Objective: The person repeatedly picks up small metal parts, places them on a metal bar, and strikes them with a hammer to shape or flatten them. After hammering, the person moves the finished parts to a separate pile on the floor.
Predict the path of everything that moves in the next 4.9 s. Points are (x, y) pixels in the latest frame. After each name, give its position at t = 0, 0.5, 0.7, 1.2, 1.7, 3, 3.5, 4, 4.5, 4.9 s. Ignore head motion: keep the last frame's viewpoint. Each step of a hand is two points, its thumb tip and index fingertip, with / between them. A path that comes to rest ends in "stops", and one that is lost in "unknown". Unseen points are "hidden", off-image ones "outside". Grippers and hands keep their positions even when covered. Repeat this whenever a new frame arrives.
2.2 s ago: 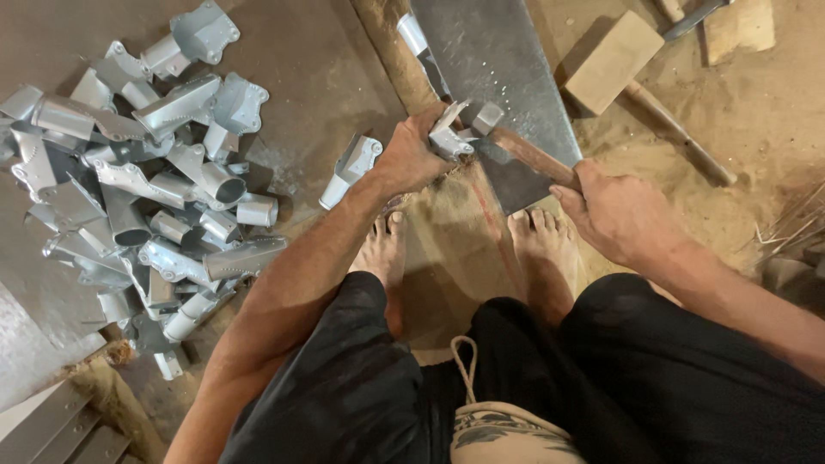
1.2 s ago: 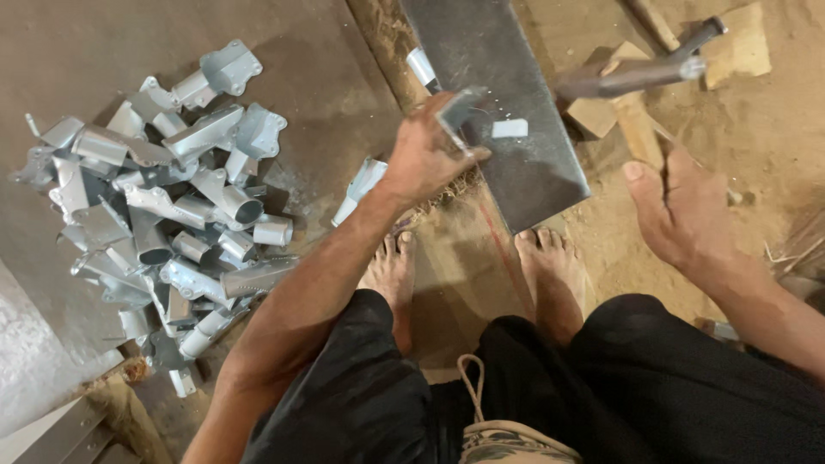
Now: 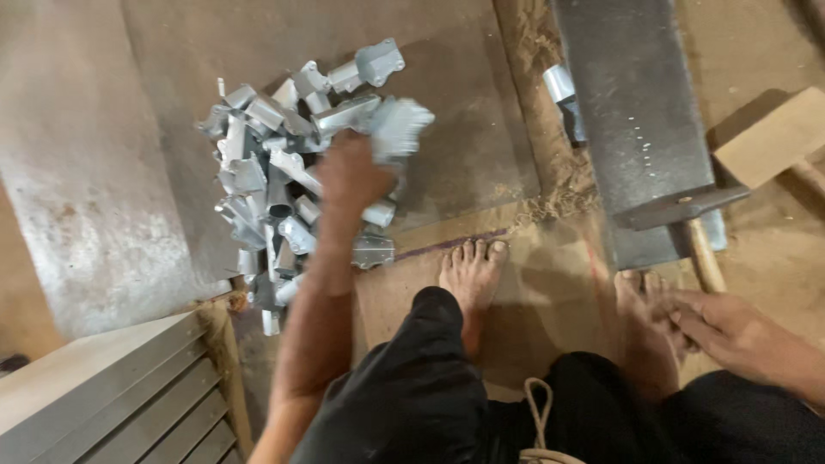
small steel hammer with wooden handle: (696, 238) (696, 238) (696, 238) (696, 238) (696, 238) (651, 206) (689, 203) (658, 205) (722, 191) (735, 194)
silver metal tube bracket: (565, 99) (565, 95) (564, 118) (430, 118) (514, 123) (575, 182) (576, 183) (573, 186) (572, 186) (551, 155)
left hand: (394, 169)/(369, 145) (573, 86)/(553, 67) (561, 94)/(550, 103) (429, 121)/(443, 115) (537, 157)/(523, 128) (576, 201)/(572, 171) (576, 199)/(571, 171) (575, 202)/(571, 170) (574, 200)/(569, 166) (565, 178)/(562, 139)
right hand: (670, 321)/(651, 309) (674, 328)/(655, 323) (677, 341)/(668, 337) (642, 209)/(644, 206) (703, 168)/(692, 163) (682, 259)/(709, 260) (689, 250)/(720, 253) (679, 254)/(716, 256) (714, 244)/(740, 255) (729, 231)/(745, 238)

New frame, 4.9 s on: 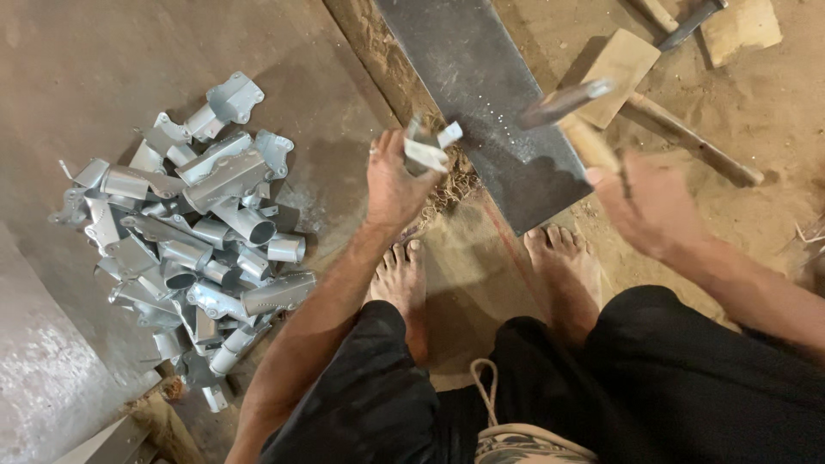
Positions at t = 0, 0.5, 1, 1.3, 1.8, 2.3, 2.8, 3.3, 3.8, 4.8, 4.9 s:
small steel hammer with wooden handle: (586, 139) (559, 148) (636, 196) (675, 200) (675, 200) hidden hidden hidden hidden hidden hidden
silver metal tube bracket: (427, 148) (472, 132) (362, 134) (359, 134) (491, 95) (364, 247) (265, 366) (203, 377) (263, 391) outside outside
silver metal tube bracket: hidden hidden hidden hidden hidden hidden hidden (212, 385) (212, 385) (242, 394) (244, 412)
left hand: (453, 163)/(436, 128) (488, 158)/(481, 113) (405, 175)/(379, 118) (387, 176)/(362, 130) (525, 210)/(461, 89) (211, 295)/(210, 268) (226, 418)/(223, 369) (188, 440)/(135, 451) (251, 446)/(213, 437) (233, 443)/(241, 429) (227, 435)/(240, 405)
right hand: (597, 171)/(613, 172) (570, 185)/(601, 171) (633, 229)/(644, 244) outside (512, 126)/(492, 102) outside outside (149, 442)/(116, 425) (236, 413)/(212, 386) (229, 390)/(225, 385) (239, 408)/(230, 407)

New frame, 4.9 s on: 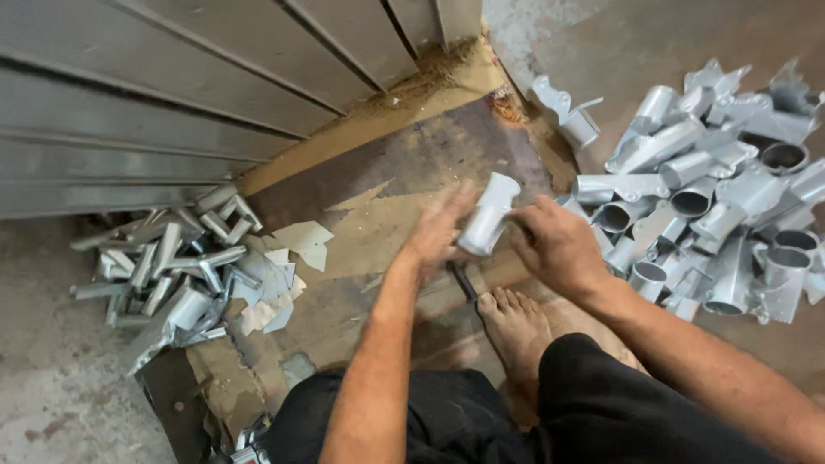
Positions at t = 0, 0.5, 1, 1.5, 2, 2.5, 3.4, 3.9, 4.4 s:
silver metal tube bracket: (487, 214) (534, 213) (294, 222) (122, 296) stops
silver metal tube bracket: (566, 111) (566, 111) (566, 111) (547, 125) (487, 202) (516, 231) (90, 326) stops
silver metal tube bracket: hidden hidden (577, 238) (577, 238) (577, 238) (577, 238) (560, 211) (535, 224) (500, 234)
left hand: (469, 194)/(465, 183) (534, 246)/(514, 175) (301, 232)/(286, 199) (470, 212)/(447, 182) (455, 190)/(492, 201) (497, 215)/(487, 183) (228, 211)/(110, 205) (531, 246)/(506, 176) (501, 206)/(474, 177)
right hand: (516, 228)/(516, 215) (542, 213)/(538, 193) (470, 198)/(471, 159) (533, 151)/(541, 139) (492, 226)/(493, 212) (537, 188)/(524, 176) (557, 211)/(550, 179) (540, 199)/(547, 187) (506, 220)/(521, 208)

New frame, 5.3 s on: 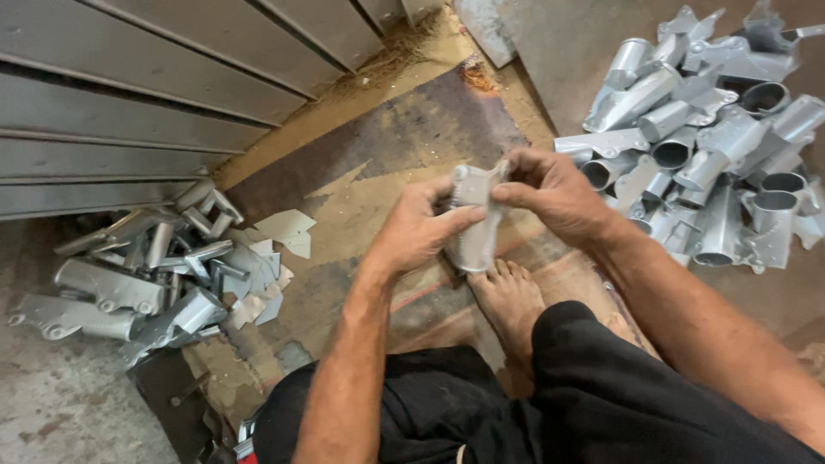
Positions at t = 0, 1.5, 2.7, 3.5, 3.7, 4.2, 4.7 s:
silver metal tube bracket: (474, 217) (68, 236) hidden hidden hidden hidden hidden
silver metal tube bracket: (601, 144) (469, 175) hidden (229, 227) stops
silver metal tube bracket: (683, 113) (683, 113) (688, 104) (504, 169) (487, 214) (283, 202) (155, 226)
silver metal tube bracket: (634, 99) (634, 99) (634, 99) (634, 99) (634, 99) (626, 107) (532, 135)
left hand: (480, 217)/(481, 198) (458, 169)/(479, 165) (282, 192)/(208, 162) (517, 208)/(491, 143) (490, 207)/(480, 154) (307, 218)/(318, 182) (396, 180)/(426, 191)
right hand: (492, 195)/(485, 179) (495, 197)/(491, 178) (703, 93)/(713, 94) (534, 164)/(528, 152) (512, 198)/(508, 186) (652, 85)/(687, 57) (555, 185)/(568, 176)

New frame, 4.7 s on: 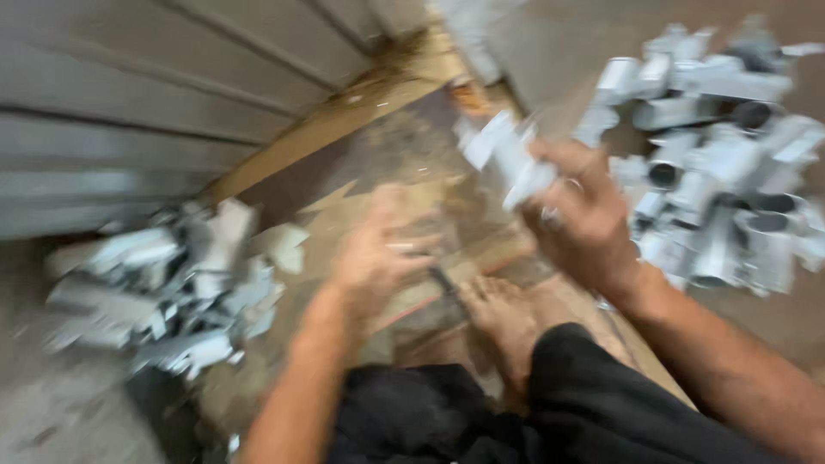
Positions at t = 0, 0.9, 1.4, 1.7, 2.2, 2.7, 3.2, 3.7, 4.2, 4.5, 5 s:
silver metal tube bracket: (512, 157) (487, 212) (319, 191) (202, 218) stops
silver metal tube bracket: (606, 98) (606, 98) (606, 98) (606, 98) (478, 238) (481, 202) (354, 207) (290, 170) stops
silver metal tube bracket: (598, 182) (598, 182) (598, 182) (598, 182) (598, 182) (598, 182) (598, 182) (572, 142) (460, 191) (472, 176) (450, 239)
left hand: (382, 199)/(414, 208) (492, 237)/(462, 169) (331, 209)/(323, 173) (296, 203)/(242, 158) (467, 254)/(475, 189) (476, 233)/(459, 205) (354, 212)/(353, 172) (429, 180)/(453, 178) (435, 184)/(475, 198) (470, 202)/(466, 168) (447, 219)/(447, 181)
right hand: (536, 207)/(546, 199) (497, 196)/(485, 180) (509, 162)/(517, 125) (609, 110)/(624, 95) (501, 215)/(500, 201) (496, 208)/(485, 192) (475, 224)/(478, 176) (564, 171)/(590, 129) (477, 221)/(475, 195) (506, 189)/(497, 163) (488, 221)/(483, 195)

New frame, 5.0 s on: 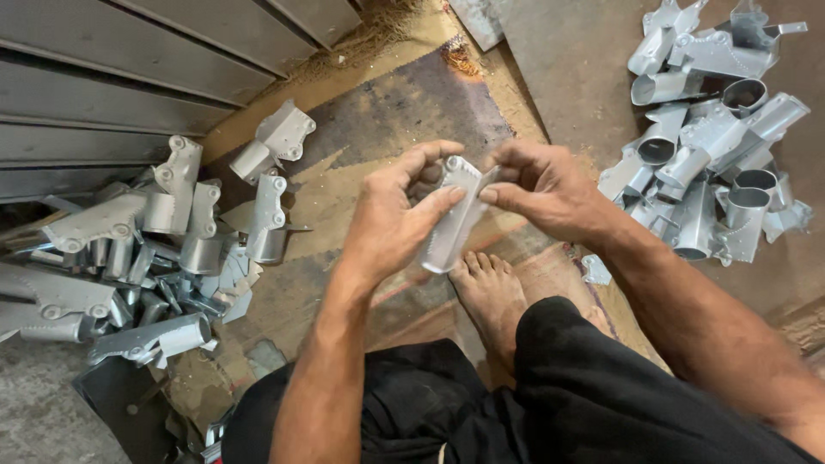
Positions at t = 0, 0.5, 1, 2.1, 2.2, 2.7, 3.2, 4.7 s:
silver metal tube bracket: (456, 214) (239, 172) stops
silver metal tube bracket: hidden (561, 180) (461, 201) (477, 214) (487, 224) (468, 211) (125, 270) (157, 274)
left hand: (452, 192)/(452, 151) (391, 146)/(381, 135) (431, 151)/(453, 135) (484, 224)/(467, 188) (484, 215)/(461, 197) (479, 185)/(480, 155) (279, 173)/(209, 118) (510, 200)/(479, 138)
right hand: (493, 195)/(485, 168) (559, 201)/(559, 188) (474, 207)/(485, 157) (496, 202)/(490, 183) (491, 214)/(483, 184) (499, 188)/(505, 173) (518, 180)/(514, 175) (519, 172)/(508, 149)

